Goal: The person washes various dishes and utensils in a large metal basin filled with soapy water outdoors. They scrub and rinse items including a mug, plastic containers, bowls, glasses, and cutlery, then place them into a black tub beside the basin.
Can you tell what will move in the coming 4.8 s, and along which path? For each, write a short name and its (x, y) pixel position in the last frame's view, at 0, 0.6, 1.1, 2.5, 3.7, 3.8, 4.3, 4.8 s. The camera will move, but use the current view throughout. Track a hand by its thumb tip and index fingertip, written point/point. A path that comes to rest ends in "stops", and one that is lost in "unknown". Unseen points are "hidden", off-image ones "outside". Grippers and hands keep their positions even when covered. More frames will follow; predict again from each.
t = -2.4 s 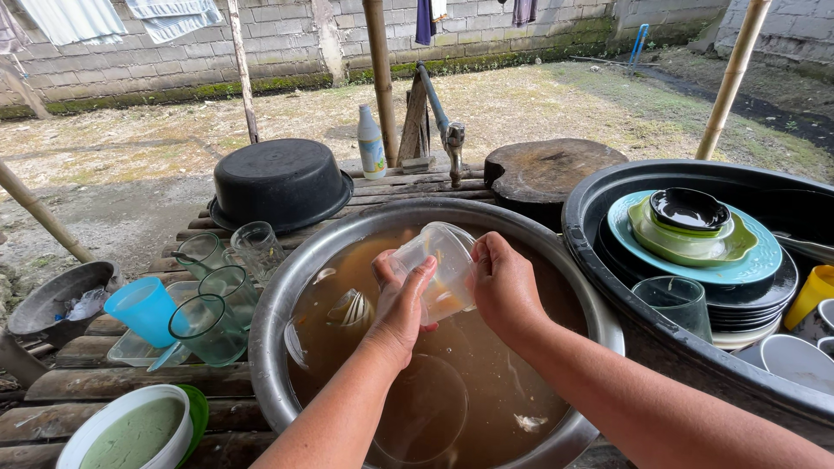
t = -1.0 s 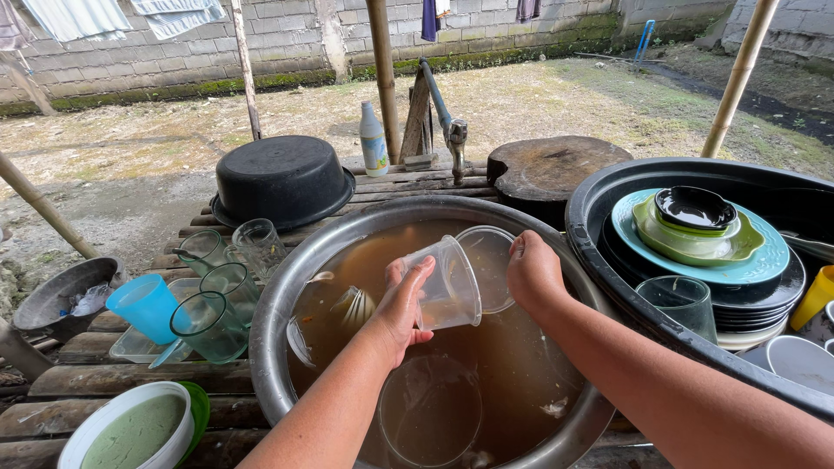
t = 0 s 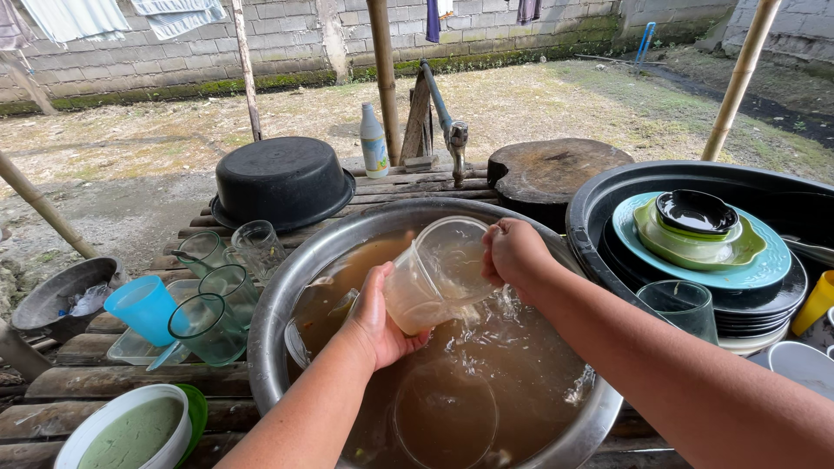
clear round plastic container: (424, 287) (444, 215) (494, 232) (630, 206) (639, 161) (633, 164) (625, 170) (636, 171)
clear round plastic lid: (457, 258) (484, 246) (533, 255) (608, 253) (608, 193) (602, 196) (595, 202) (608, 204)
nested small black and green bowls: (695, 214) (695, 214) (695, 214) (673, 212) (720, 183) (694, 200) (660, 214) (651, 211)
shallow translucent plastic tub: (692, 237) (692, 237) (692, 237) (680, 236) (741, 204) (717, 220) (688, 230) (701, 235)
left hand: (388, 260)/(427, 279) (420, 216)/(395, 187) (459, 219)/(443, 229) (577, 194)/(571, 211) (588, 176)/(579, 178) (582, 175)/(572, 178) (572, 179)/(558, 186) (585, 181)/(573, 188)
right hand: (496, 234)/(487, 244) (523, 215)/(513, 228) (577, 232)/(559, 239) (718, 216)/(722, 221) (765, 193)/(765, 201) (738, 206)/(734, 213) (709, 213)/(710, 220) (663, 216)/(691, 235)

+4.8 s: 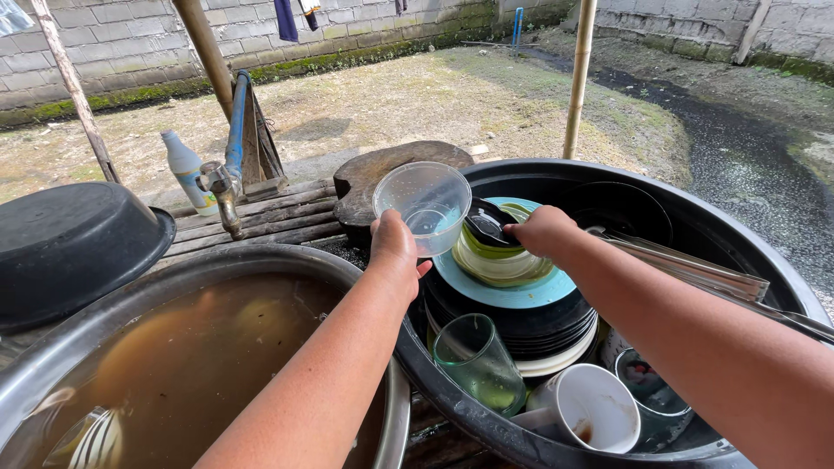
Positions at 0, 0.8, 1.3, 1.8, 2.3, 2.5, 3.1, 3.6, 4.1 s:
clear round plastic container: (422, 207) (411, 184) (440, 150) (507, 230) (505, 245) (497, 252) stops
clear round plastic lid: (429, 233) (425, 204) (446, 173) (504, 257) hidden hidden hidden hidden hidden
nested small black and green bowls: (490, 225) (484, 225) (528, 180) (533, 179) (510, 225) (498, 227) (513, 229) stops
left hand: (394, 214)/(396, 217) (409, 221)/(429, 226) (434, 191)/(448, 203) (479, 207)/(471, 232) (464, 233)/(471, 231) (445, 236)/(450, 224) (315, 337)/(313, 322) (235, 447)/(245, 369) (261, 375)/(217, 346)
right hand: (502, 230)/(531, 245) (482, 222)/(507, 233) (538, 172)/(534, 178) (557, 171)/(560, 171) (522, 191)/(533, 184) (494, 195)/(495, 184) (326, 332)/(327, 325) (322, 405)/(318, 380) (240, 448)/(255, 428)

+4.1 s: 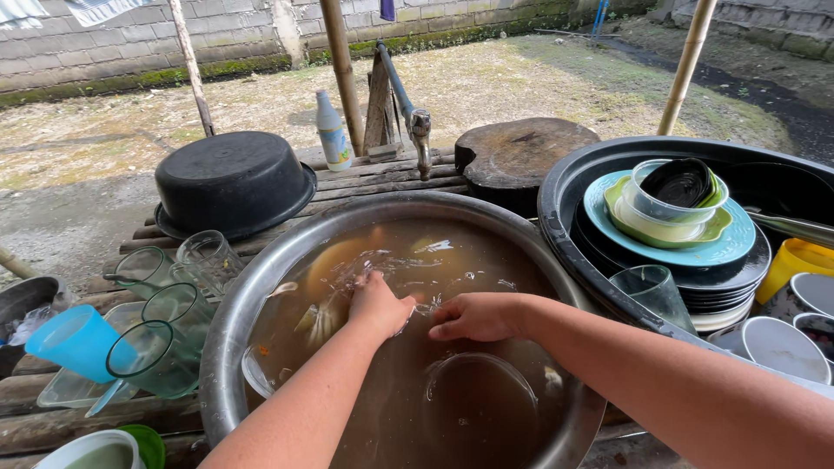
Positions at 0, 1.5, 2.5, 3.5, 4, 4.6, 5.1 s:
clear round plastic container: (480, 406) (473, 275) (697, 157) (686, 226) (717, 191) (768, 233) (768, 233)
wide green-tinted drinking glass: hidden (397, 233) (495, 210) (523, 211) (514, 213) (558, 215) (722, 204)
left hand: (417, 296)/(375, 270) (346, 243)/(355, 238) (443, 211)/(463, 217) (475, 205)/(494, 211) (465, 208)/(484, 213) (508, 188)/(526, 204) (733, 163)/(729, 192)
right hand: (431, 341)/(426, 333) (502, 255)/(504, 253) (723, 165)/(722, 163) (674, 230)/(655, 200) (706, 215)/(678, 190) (652, 182)/(640, 182) (728, 252)/(724, 173)

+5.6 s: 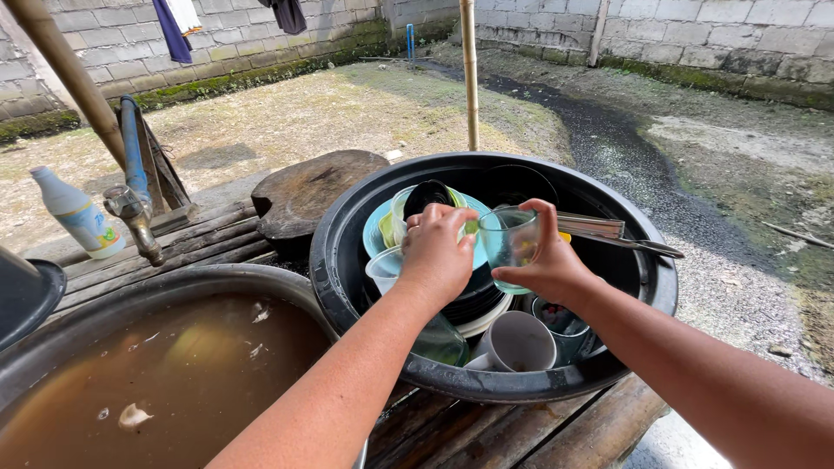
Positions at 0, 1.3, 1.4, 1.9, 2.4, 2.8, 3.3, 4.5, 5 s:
clear round plastic container: (424, 212) (424, 212) (424, 212) (420, 220) (443, 156) (425, 178) (413, 216) (432, 215) (432, 215)
nested small black and green bowls: (430, 201) (430, 201) (430, 201) (422, 195) (446, 130) (430, 157) (414, 197) (429, 201) (429, 201)
clear round plastic container: (391, 271) (397, 260) (382, 256) (343, 232) (398, 204) (434, 219) (417, 231) (435, 231) (435, 231)
wide green-tinted drinking glass: (511, 248) (518, 276) stops
white-striped drinking glass: outside outside outside outside outside outside outside outside (186, 449)
left hand: (470, 243)/(474, 225) (366, 263)/(368, 259) (347, 255)/(352, 254) (311, 236)/(314, 237) (370, 211)/(370, 216) (407, 228)/(407, 217) (386, 240)/(387, 223) (94, 454)/outside (220, 421)/(217, 429)
right hand: (494, 274)/(522, 205) (490, 247)/(495, 235) (471, 238)/(468, 227) (434, 224)/(441, 222) (465, 164)/(462, 166) (454, 189)/(453, 188) (431, 226)/(421, 213) (302, 392)/(296, 389) (232, 441)/(229, 411)

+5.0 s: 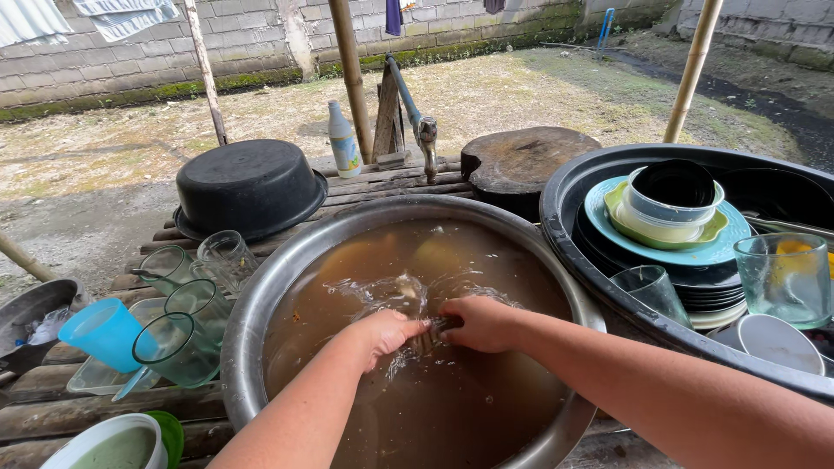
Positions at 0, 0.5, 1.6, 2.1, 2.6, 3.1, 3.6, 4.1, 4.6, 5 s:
white-striped drinking glass: (430, 331) (447, 337) (448, 353) (490, 264) (588, 198) (788, 158) (771, 165) (730, 195) (744, 196) (759, 197)
left hand: (426, 326)/(416, 332) (432, 282)/(447, 301) (427, 310)/(440, 312) (466, 275)/(465, 280) (553, 220)/(550, 232) (656, 263)/(641, 241) (669, 267)/(646, 250) (672, 256)/(646, 250) (655, 231)/(651, 234) (539, 250)/(530, 250)
right hand: (446, 341)/(439, 319) (426, 313)/(433, 293) (437, 299)/(453, 323) (495, 245)/(488, 266) (627, 167)/(612, 185) (795, 134)/(794, 151) (768, 180)/(758, 178) (757, 207)/(732, 202) (686, 156)/(677, 152) (552, 233)/(548, 231)

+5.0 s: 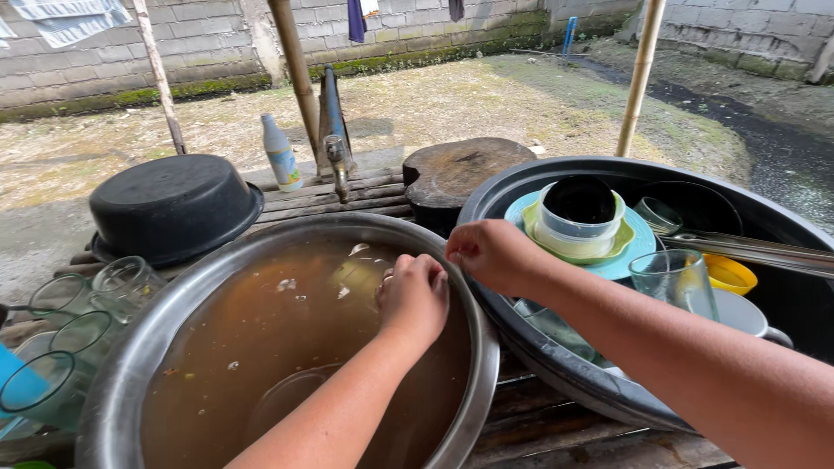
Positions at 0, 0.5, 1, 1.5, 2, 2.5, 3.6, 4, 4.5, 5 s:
clear round plastic lid: (297, 397) (297, 397) (312, 372) (432, 247) (722, 200) (709, 236) hidden hidden hidden hidden
left hand: (445, 276)/(437, 276) (334, 393)/(318, 359) (346, 318)/(344, 325) (419, 266)/(404, 231) (510, 292)/(493, 249) (503, 297)/(485, 255) (287, 363)/(266, 327) (264, 328)/(234, 308) (267, 306)/(265, 307) (232, 266)/(257, 264)
right hand: (454, 259)/(452, 256) (380, 368)/(370, 361) (357, 326)/(346, 311) (462, 228)/(461, 222) (753, 179)/(754, 165) (718, 224)/(734, 210) (411, 337)/(409, 333) (444, 354)/(448, 353) (412, 336)/(402, 328) (361, 270)/(345, 281)

